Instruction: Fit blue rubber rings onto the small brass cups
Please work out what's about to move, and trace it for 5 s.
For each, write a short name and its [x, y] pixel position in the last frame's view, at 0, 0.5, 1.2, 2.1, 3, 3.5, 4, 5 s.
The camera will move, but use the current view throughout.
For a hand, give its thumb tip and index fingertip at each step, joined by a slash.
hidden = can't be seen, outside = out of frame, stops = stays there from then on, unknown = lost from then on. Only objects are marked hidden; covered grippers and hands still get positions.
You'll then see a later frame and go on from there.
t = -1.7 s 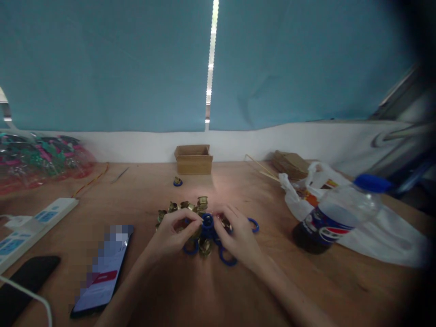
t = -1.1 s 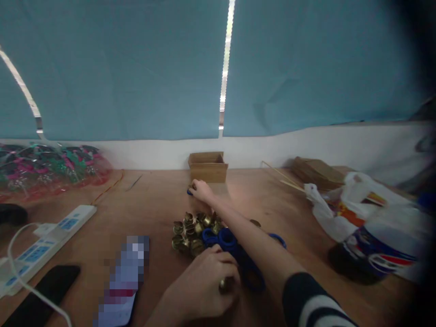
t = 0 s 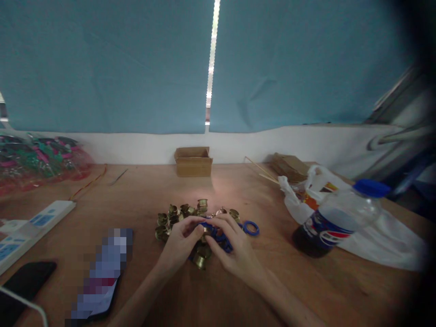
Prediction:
small brass cup: [206, 230] [209, 230] [212, 236] [211, 231] [211, 230] [215, 235] [210, 226] [220, 215]
blue rubber ring: [206, 224] [208, 224] [211, 231] [212, 227] [210, 224] [213, 229] [207, 230] [195, 234]
left hand: [206, 224]/[209, 221] [209, 233]/[213, 221] [210, 235]/[216, 227] [200, 232]/[206, 226] [199, 234]/[201, 228] [200, 238]/[203, 231] [197, 234]/[199, 225] [201, 229]/[199, 230]
right hand: [210, 235]/[206, 223] [216, 235]/[217, 225] [220, 237]/[218, 230] [217, 236]/[217, 228] [215, 236]/[214, 222] [219, 238]/[216, 226] [218, 230]/[216, 223] [228, 216]/[227, 226]

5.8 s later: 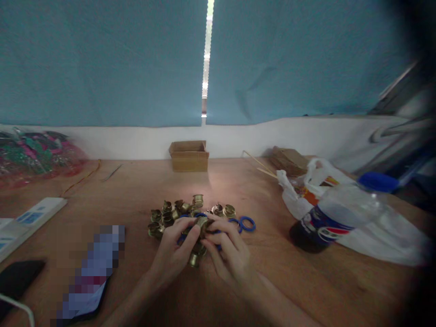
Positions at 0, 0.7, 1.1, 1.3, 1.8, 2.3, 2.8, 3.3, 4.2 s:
small brass cup: [203, 224] [202, 223] [198, 218] [184, 206] [170, 227] [168, 268] [171, 262] hidden hidden
small brass cup: [193, 260] [193, 260] [193, 260] [193, 260] [193, 260] [189, 260] [188, 254] [191, 230] [190, 231]
pile of brass cups and blue rings: [192, 217] [192, 217] [192, 217] [192, 217] [192, 217] [192, 217] [192, 230] [194, 219] [195, 213]
left hand: [198, 226]/[204, 226] [197, 220]/[199, 222] [197, 220]/[197, 208] [186, 212]/[183, 200] [173, 233]/[175, 218] [164, 277]/[171, 256] [191, 261]/[170, 216] [195, 240]/[189, 202] [191, 234]/[187, 228]
right hand: [209, 241]/[204, 243] [208, 234]/[212, 220] [212, 231]/[206, 213] [216, 225]/[208, 212] [211, 227]/[206, 216] [195, 266]/[197, 218] [203, 247]/[201, 214] [208, 225]/[204, 206] [212, 221]/[210, 216]

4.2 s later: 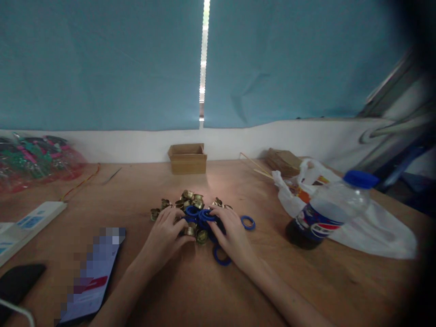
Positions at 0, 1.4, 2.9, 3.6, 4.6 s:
small brass cup: [190, 231] [196, 232] [199, 230] [197, 234] [201, 232]
blue rubber ring: [206, 217] [198, 226] [199, 225] [197, 230] [201, 229]
right hand: [211, 221]/[209, 216] [203, 233]/[196, 225] [207, 230]/[208, 228] [203, 238]/[207, 236] [209, 233]/[209, 239]

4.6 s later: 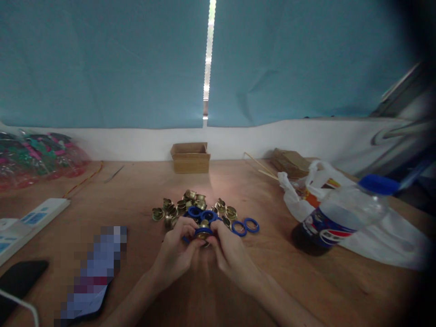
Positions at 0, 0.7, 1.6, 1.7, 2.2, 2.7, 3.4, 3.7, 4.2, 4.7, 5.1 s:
small brass cup: [203, 234] [203, 235] [198, 227] [196, 227] [191, 225] [192, 227] [201, 234] [200, 232] [201, 236] stops
blue rubber ring: [203, 231] [203, 230] [198, 231] [196, 231] [195, 228] [194, 230] [203, 241] [202, 238] [201, 242] [202, 246] [203, 246]
left hand: [200, 238]/[196, 231] [199, 239]/[205, 227] [200, 233]/[201, 217] [200, 234]/[201, 216] [199, 234]/[198, 217] [200, 236]/[199, 219] [199, 233]/[210, 232] [199, 230]/[209, 227] [197, 231]/[211, 234] stops
right hand: [212, 236]/[211, 241] [212, 234]/[217, 244] [203, 243]/[200, 246] [205, 239]/[201, 237] [238, 229]/[237, 230] [234, 226]/[237, 231] [222, 222]/[229, 239] [223, 223]/[234, 240] [227, 218]/[238, 234] [221, 219]/[225, 228] [211, 228]/[214, 237]

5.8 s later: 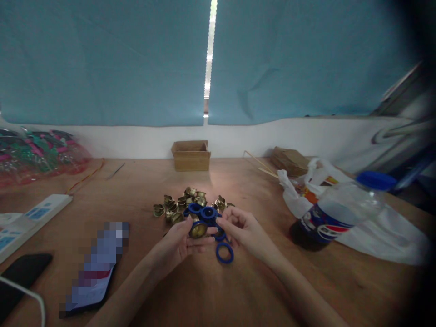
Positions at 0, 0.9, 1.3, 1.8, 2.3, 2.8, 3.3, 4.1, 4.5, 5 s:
left hand: [194, 215]/[208, 223] [196, 222]/[201, 216] [194, 219]/[198, 213] [194, 220]/[197, 213] [201, 227]/[204, 217] [203, 229]/[205, 219] [206, 234]/[207, 219] [205, 233]/[206, 224] [201, 227]/[203, 223] [200, 234]/[198, 226]
right hand: [217, 218]/[224, 227] [213, 230]/[214, 241] [218, 226]/[210, 222] [219, 219]/[220, 226] [219, 218]/[210, 229] [219, 223]/[215, 232] [216, 230]/[215, 232] [209, 243]/[213, 242] [206, 245]/[210, 251] [203, 249]/[201, 255]

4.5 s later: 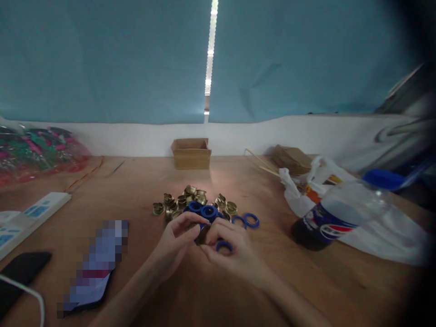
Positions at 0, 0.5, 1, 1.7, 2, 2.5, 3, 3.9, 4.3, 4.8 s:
small brass cup: hidden hidden hidden hidden [168, 239] [168, 239] [168, 239] [168, 239] [170, 240] [185, 235]
small brass cup: [202, 234] [202, 236] [200, 236] [199, 232] [204, 232] [203, 238] [165, 211] hidden hidden [148, 225]
blue rubber ring: [202, 233] [202, 234] [200, 235] [200, 230] [205, 229] [205, 232] hidden hidden hidden [147, 229]
blue rubber ring: hidden hidden hidden hidden hidden hidden [210, 213] [212, 211] [213, 207] [201, 232]
left hand: [202, 227]/[203, 222] [200, 233]/[198, 225] [196, 238]/[194, 227] [197, 225]/[196, 219] [198, 220]/[204, 219] [201, 226]/[207, 224] [182, 209]/[179, 206] [160, 210]/[154, 214] [171, 244]/[173, 236] [192, 242]/[190, 239]
right hand: [207, 244]/[211, 251] [204, 248]/[202, 254] [206, 249]/[200, 255] [202, 245]/[202, 247] [201, 237]/[216, 238] [207, 230]/[217, 238] [213, 223]/[225, 233] [215, 219]/[212, 218] [221, 213]/[216, 208] [205, 223]/[201, 229]

